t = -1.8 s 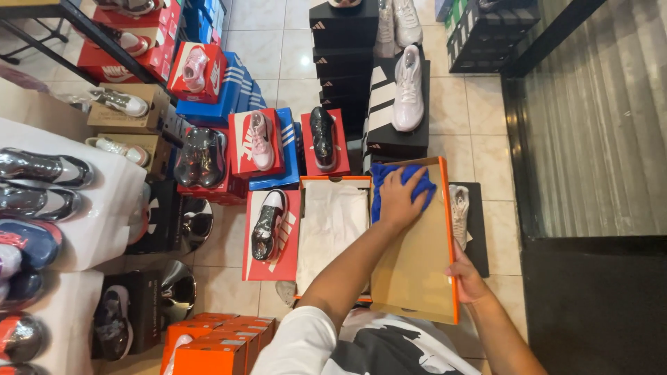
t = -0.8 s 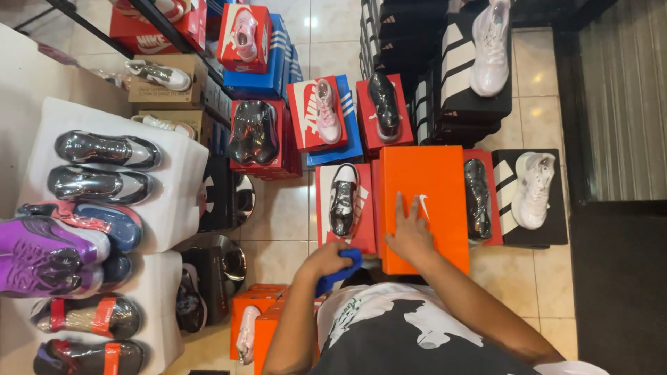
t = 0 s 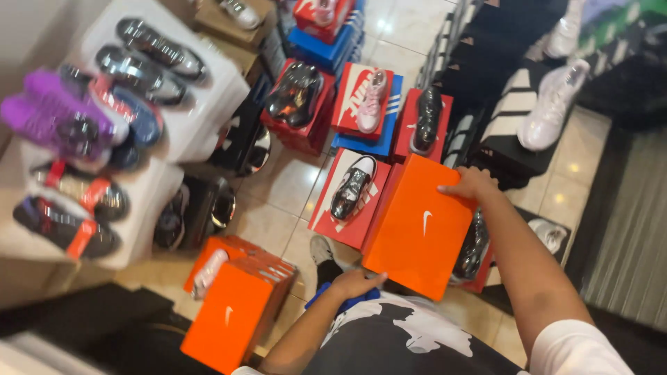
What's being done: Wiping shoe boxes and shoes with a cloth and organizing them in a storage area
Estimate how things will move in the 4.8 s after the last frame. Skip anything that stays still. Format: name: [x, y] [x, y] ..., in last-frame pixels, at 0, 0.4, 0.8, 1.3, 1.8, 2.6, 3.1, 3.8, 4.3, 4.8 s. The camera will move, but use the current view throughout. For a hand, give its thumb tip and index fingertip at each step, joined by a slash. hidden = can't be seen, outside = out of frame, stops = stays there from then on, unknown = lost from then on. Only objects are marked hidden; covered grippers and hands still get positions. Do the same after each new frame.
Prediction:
blue cloth: [339, 296] [391, 295] [316, 366] outside outside [216, 363] [213, 359] [181, 325] [190, 320] [203, 298]
orange Nike shoe box: [420, 226] [410, 218] [364, 288] [253, 340] [208, 320] [216, 317] [215, 314] [201, 307] [195, 316] [195, 316]
left hand: [389, 272]/[370, 279] [376, 255]/[376, 257] [308, 330]/[313, 322] [204, 364]/[213, 374] [199, 358]/[183, 360] [195, 354]/[189, 368] [192, 350]/[187, 364] [175, 317]/[159, 320] [211, 304]/[194, 299] [206, 292]/[197, 285]
right hand: [437, 189]/[457, 172] [430, 180]/[441, 164] [416, 260]/[412, 235] [294, 323]/[299, 296] [249, 301]/[253, 281] [233, 294]/[241, 274] [231, 291]/[240, 271] [229, 292]/[234, 271] [227, 292]/[237, 268] [289, 315]/[290, 296]

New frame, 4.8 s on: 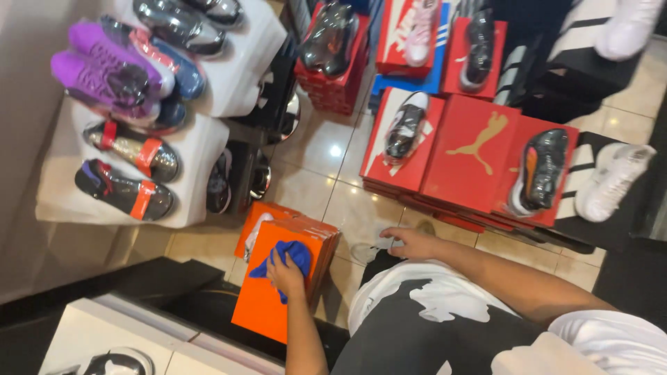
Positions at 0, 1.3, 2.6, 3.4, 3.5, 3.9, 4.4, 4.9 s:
blue cloth: [286, 260] [431, 157] [507, 85] [559, 40] [547, 26] [537, 35] [524, 83] [647, 18]
black and white Nike sneaker: [405, 127] [393, 129] [456, 96] [470, 125] [471, 127] [463, 112] [482, 6] [506, 76]
left hand: [288, 253]/[277, 248] [396, 133]/[380, 118] [470, 84]/[460, 71] [487, 129]/[487, 70] [484, 125]/[484, 70] [457, 114]/[465, 80] [486, 23]/outside [497, 58]/[502, 27]
right hand: [389, 252]/[381, 235] [435, 156]/[459, 144] [524, 60]/[536, 42] [530, 70]/[562, 8] [531, 43]/outside [535, 48]/[546, 4] [463, 125]/[486, 96] outside

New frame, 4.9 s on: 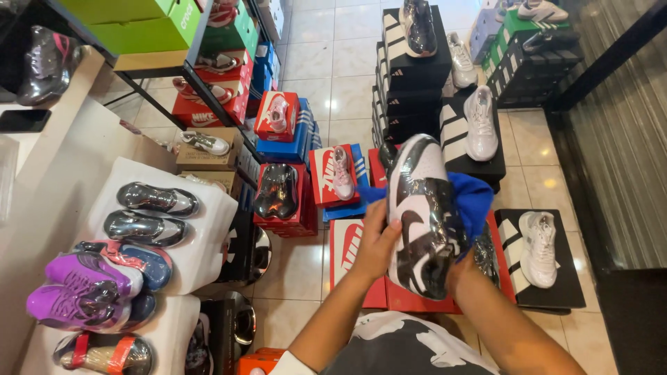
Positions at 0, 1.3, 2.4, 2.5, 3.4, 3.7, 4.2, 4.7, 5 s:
blue cloth: [469, 203] [402, 230] [505, 228] [493, 226] [451, 250] [444, 250] [409, 257] [366, 248] [358, 251]
black and white Nike sneaker: [422, 217] [400, 172] [429, 244] [412, 250] [417, 231] [417, 232] [372, 218] [315, 175] [332, 165]
left hand: [400, 223]/[399, 196] [365, 240]/[387, 226] [423, 290]/[429, 242] [429, 288]/[432, 240] [426, 247]/[413, 237] [415, 245]/[404, 239] [386, 241]/[366, 230] [332, 196]/[320, 195] [351, 185]/[335, 184]
right hand: [429, 195]/[438, 184] [384, 298]/[369, 257] [516, 277]/[514, 224] [474, 265]/[469, 236] [440, 250]/[444, 242] [436, 248]/[443, 236] [407, 259]/[411, 244] [365, 249]/[373, 237] [356, 249]/[368, 238]

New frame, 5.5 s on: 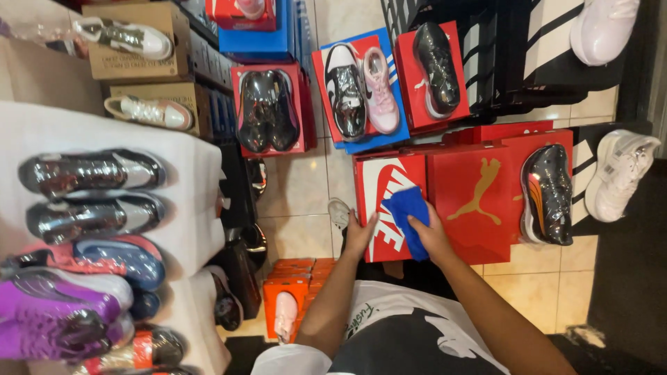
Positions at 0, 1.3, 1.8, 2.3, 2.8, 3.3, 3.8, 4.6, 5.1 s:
blue cloth: [409, 216] [480, 206] [458, 165] [444, 123] [463, 170] [463, 192] [467, 204] [490, 240] [495, 185]
red Nike shoe box: [394, 208] [502, 233] [487, 218] [488, 222] [496, 225] [501, 221] [506, 224] [501, 227] [499, 233]
left hand: [382, 214]/[354, 209] [436, 220]/[407, 211] [417, 210]/[403, 200] [436, 210]/[405, 192] [421, 209]/[411, 192] [418, 212]/[409, 194] [425, 215]/[412, 199] [427, 214]/[414, 197] [430, 220]/[415, 204]
right hand: [404, 218]/[414, 199] [465, 234]/[457, 207] [432, 209]/[418, 183] [406, 130]/[408, 119] [445, 210]/[430, 183] [435, 233]/[423, 205] [442, 247]/[438, 225] [479, 247]/[493, 226] [480, 191]/[491, 176]

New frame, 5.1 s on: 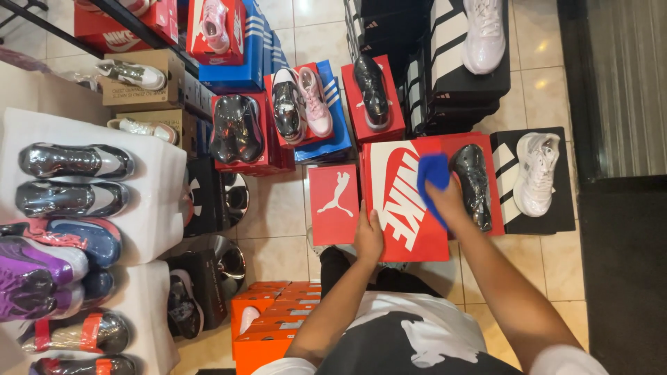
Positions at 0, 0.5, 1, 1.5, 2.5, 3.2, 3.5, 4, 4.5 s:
blue cloth: [434, 182] [465, 209] [462, 232] [461, 219] [442, 212] [456, 230] [373, 227] [347, 158] [339, 170]
red Nike shoe box: [406, 200] [400, 204] [409, 211] [404, 206] [412, 194] [407, 190] [387, 189] [366, 194] [364, 195]
left hand: [375, 211]/[366, 201] [407, 248]/[379, 230] [405, 212]/[396, 186] [401, 206]/[386, 182] [393, 193]/[370, 177] [381, 188]/[364, 177] [312, 194]/[323, 170] [315, 213]/[303, 190] [302, 212]/[293, 189]
right hand: [420, 187]/[431, 176] [456, 207]/[481, 197] [453, 223]/[464, 217] [452, 213]/[459, 206] [428, 202]/[438, 196] [455, 226]/[453, 219] [376, 248]/[369, 209] [329, 171]/[331, 141] [324, 189]/[319, 166]

